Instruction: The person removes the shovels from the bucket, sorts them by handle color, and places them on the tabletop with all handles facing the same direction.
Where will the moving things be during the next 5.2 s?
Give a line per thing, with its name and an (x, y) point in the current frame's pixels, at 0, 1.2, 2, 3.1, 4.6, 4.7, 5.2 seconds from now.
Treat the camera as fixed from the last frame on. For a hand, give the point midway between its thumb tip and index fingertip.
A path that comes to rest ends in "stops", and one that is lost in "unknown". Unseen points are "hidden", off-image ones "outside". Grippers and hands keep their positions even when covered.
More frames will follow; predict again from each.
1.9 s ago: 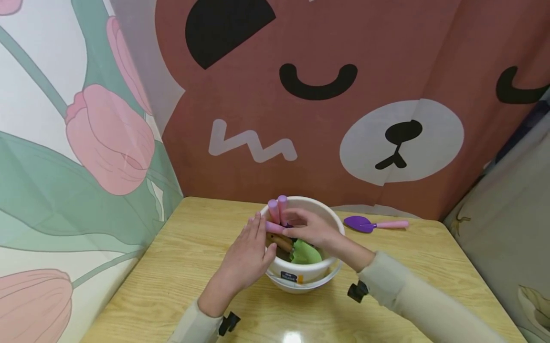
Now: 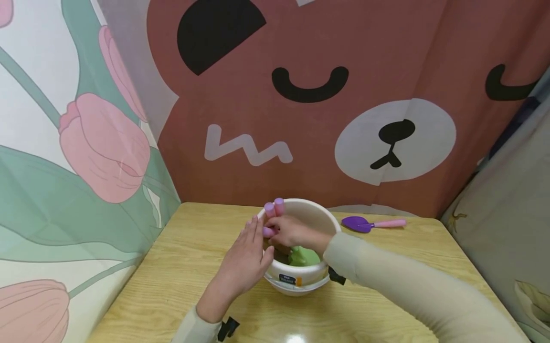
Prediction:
purple square shovel with pink handle: (272, 232) (290, 219) (301, 209) (310, 194) (341, 184) (345, 184) (362, 185)
right hand: (269, 237) (289, 205) (302, 188) (317, 165) (371, 160) (375, 161) (395, 166)

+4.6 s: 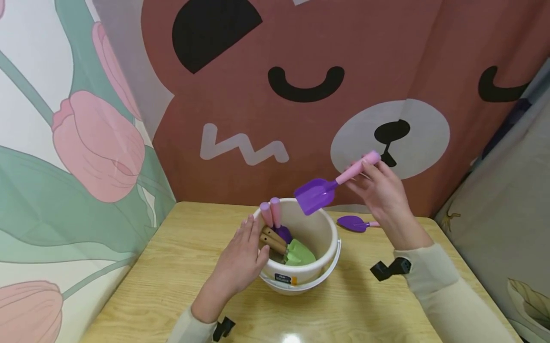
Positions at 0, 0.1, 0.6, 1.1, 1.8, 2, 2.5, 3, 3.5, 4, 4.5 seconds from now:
purple square shovel with pink handle: (336, 183) (340, 183) (357, 185) (371, 190) (383, 201) (385, 205) (386, 217) (382, 230) (379, 245) (378, 251) (377, 256)
right hand: (366, 160) (370, 161) (390, 166) (404, 178) (420, 188) (421, 193) (421, 208) (414, 222) (411, 233) (408, 239) (406, 245)

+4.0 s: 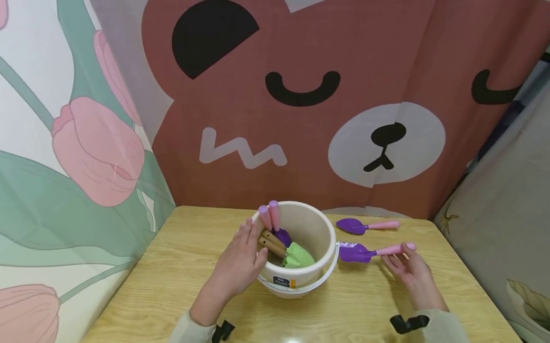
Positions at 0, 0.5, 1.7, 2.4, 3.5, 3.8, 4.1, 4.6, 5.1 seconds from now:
purple square shovel with pink handle: (376, 252) (376, 256) (376, 262) (372, 263) stops
right hand: (406, 241) (404, 246) (406, 254) (409, 255) (436, 253) (431, 243) (422, 233) (404, 220) (386, 207)

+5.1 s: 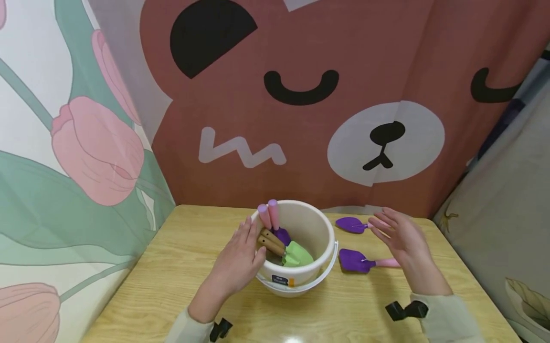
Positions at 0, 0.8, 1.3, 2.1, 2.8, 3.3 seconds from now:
right hand: (385, 206) (371, 195) (356, 188) (333, 182) (310, 181) (295, 184)

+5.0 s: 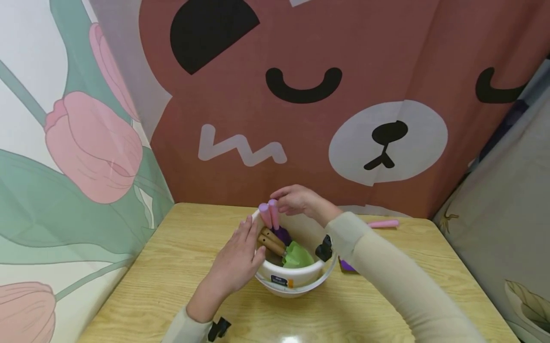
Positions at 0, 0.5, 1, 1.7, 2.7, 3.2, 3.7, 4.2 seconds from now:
purple square shovel with pink handle: (276, 228) (277, 227) (283, 227) (283, 216) (289, 201) (293, 193) (300, 183) (301, 183)
right hand: (274, 202) (271, 208) (279, 211) (281, 198) (287, 179) (292, 165) (305, 148) (316, 145)

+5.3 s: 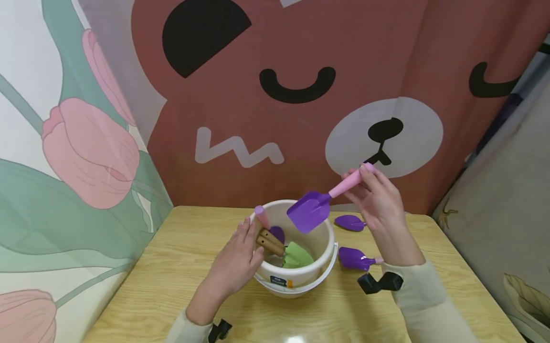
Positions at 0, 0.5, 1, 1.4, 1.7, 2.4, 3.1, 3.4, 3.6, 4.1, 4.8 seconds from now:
purple square shovel with pink handle: (330, 195) (344, 206) (362, 214) (375, 223) (383, 230) (392, 248) (391, 262) (390, 266) (388, 270) (386, 274) (383, 280)
right hand: (365, 166) (381, 181) (402, 193) (418, 202) (427, 213) (435, 236) (433, 252) (431, 256) (429, 259) unknown

